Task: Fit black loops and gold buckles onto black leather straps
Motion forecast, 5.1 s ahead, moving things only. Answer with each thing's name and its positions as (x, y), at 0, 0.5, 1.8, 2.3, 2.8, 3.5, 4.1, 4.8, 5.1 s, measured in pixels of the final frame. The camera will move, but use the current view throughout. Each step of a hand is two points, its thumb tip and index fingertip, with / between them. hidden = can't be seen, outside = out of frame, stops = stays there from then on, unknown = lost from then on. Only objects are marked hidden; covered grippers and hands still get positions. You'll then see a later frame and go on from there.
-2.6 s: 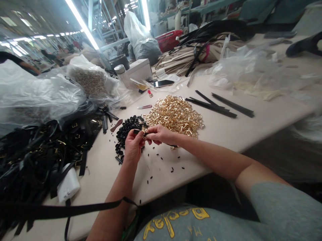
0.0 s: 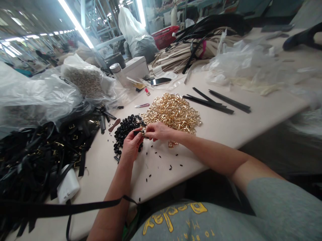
black leather strap: (147, 133) (146, 134) (146, 132) (150, 134) (155, 139) (153, 134) (149, 136) stops
left hand: (142, 133)/(140, 129) (142, 133)/(139, 131) (142, 133)/(140, 132) (142, 132)/(140, 130) (142, 133)/(139, 131) (136, 132)/(133, 128) (140, 133)/(139, 130) stops
right hand: (144, 135)/(147, 136) (144, 133)/(146, 134) (146, 132)/(145, 131) (146, 135)/(147, 138) (147, 137)/(146, 139) (148, 135)/(150, 137) (144, 140)/(137, 140) (142, 139)/(143, 141) (143, 135)/(144, 138)

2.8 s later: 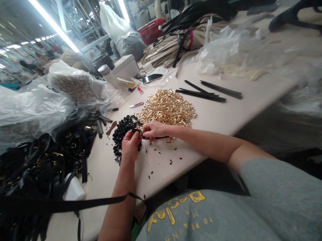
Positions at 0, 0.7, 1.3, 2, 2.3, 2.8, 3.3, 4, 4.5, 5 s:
black leather strap: (152, 137) (150, 132) (146, 135) (147, 134) stops
gold buckle: (140, 133) (134, 131) (136, 132) (138, 132) (138, 131) (138, 132) (139, 132) stops
left hand: (139, 132)/(136, 130) (132, 132)/(130, 129) (137, 133)/(135, 130) (136, 133)/(135, 130) (137, 133)/(135, 130) (138, 133)/(136, 131) (138, 133)/(136, 131) (139, 134)/(138, 132) stops
right hand: (145, 136)/(144, 137) (145, 134)/(147, 135) (142, 139)/(135, 140) (139, 138)/(140, 141) (140, 135)/(141, 137) (143, 138)/(145, 142) (140, 135)/(142, 139) (138, 135)/(143, 139) (140, 136)/(145, 138) (143, 136)/(147, 140)

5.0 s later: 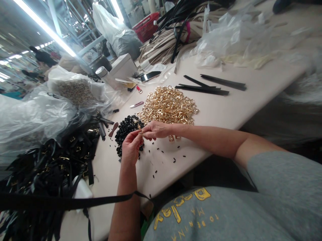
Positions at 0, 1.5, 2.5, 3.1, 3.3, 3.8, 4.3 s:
black leather strap: (149, 132) (150, 127) (146, 126) (143, 131) (145, 131) (144, 132) (144, 135)
gold buckle: (141, 133) (131, 132) (130, 133) (133, 133) (137, 132) (131, 132) (139, 134)
left hand: (142, 135)/(140, 132) (134, 133)/(131, 131) (132, 133)/(129, 131) (135, 134)/(133, 132) (138, 135)/(135, 131) (132, 134)/(130, 131) (139, 135)/(136, 134)
right hand: (145, 136)/(148, 140) (146, 121)/(151, 121) (143, 129)/(143, 131) (140, 135)/(141, 138) (140, 136)/(141, 139) (143, 136)/(145, 140) (140, 138)/(145, 142)

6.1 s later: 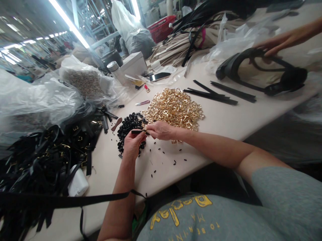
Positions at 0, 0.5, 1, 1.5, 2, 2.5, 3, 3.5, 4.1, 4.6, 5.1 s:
black leather strap: (145, 131) (149, 128) (149, 134) (149, 133) (144, 122) (140, 109) (137, 133) (130, 130) (142, 107) (138, 114) (135, 122)
gold buckle: (145, 131) (146, 127) (147, 133) (147, 133) (144, 131) (146, 125) (144, 135) (142, 131) (152, 115) (149, 121) (146, 128)
left hand: (146, 133)/(141, 132) (138, 129)/(140, 130) (146, 135)/(146, 131) (148, 137)/(146, 135) (143, 131)/(143, 130) (147, 130)/(148, 128) (142, 137)/(146, 132) (134, 130)/(142, 127) (144, 132)/(142, 133) (145, 134)/(144, 132) (140, 131)/(138, 129)
right hand: (148, 132)/(151, 136) (147, 130)/(151, 133) (147, 135)/(150, 138) (149, 131)/(151, 131) (143, 137)/(145, 133) (143, 127)/(142, 129) (141, 137)/(149, 141) (142, 134)/(150, 140) (149, 115)/(152, 121) (147, 123)/(149, 128) (144, 132)/(147, 136)

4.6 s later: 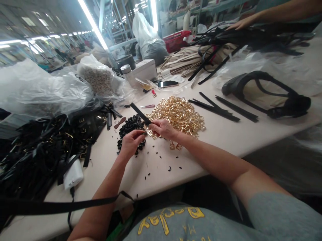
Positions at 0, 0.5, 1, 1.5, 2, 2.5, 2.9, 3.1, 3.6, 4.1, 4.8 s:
black leather strap: (142, 116) (138, 123) (138, 125) (138, 128) (139, 124) (131, 134) stops
gold buckle: (151, 124) (147, 131) (147, 131) (147, 133) (148, 134) (145, 137) (146, 138) (148, 133) (146, 134) stops
left hand: (146, 136)/(145, 133) (141, 132)/(140, 130) (140, 132)/(140, 131) (146, 137)/(144, 134) (147, 137)/(146, 134) (141, 134)/(143, 132) (139, 133)/(142, 134) (140, 133)/(144, 131) (143, 132)/(147, 131) (140, 131)/(146, 130) (142, 132)/(145, 138)
right hand: (149, 126)/(150, 130) (145, 134)/(147, 138) (145, 136)/(149, 140) (148, 138)/(152, 140) (146, 139)/(147, 140) (146, 140)/(148, 144) (146, 140)/(148, 144) (149, 137)/(148, 141) (147, 135)/(143, 136) (147, 135)/(149, 141) (146, 136)/(144, 136)

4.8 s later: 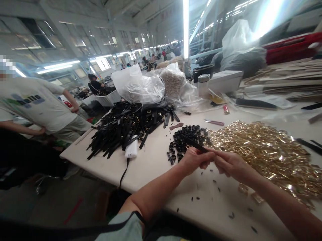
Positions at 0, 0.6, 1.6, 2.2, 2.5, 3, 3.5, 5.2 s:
black leather strap: (195, 145) (191, 144) (158, 130) hidden hidden hidden hidden hidden
black leather strap: (317, 144) (317, 144) (317, 144) (317, 144) (317, 144) outside (272, 148) hidden
left hand: (215, 151)/(211, 158) (214, 152)/(213, 152) (163, 123)/(162, 126) (167, 134)/(166, 131) (175, 138)/(174, 132) (184, 141)/(183, 136) (199, 148)/(195, 141) unknown

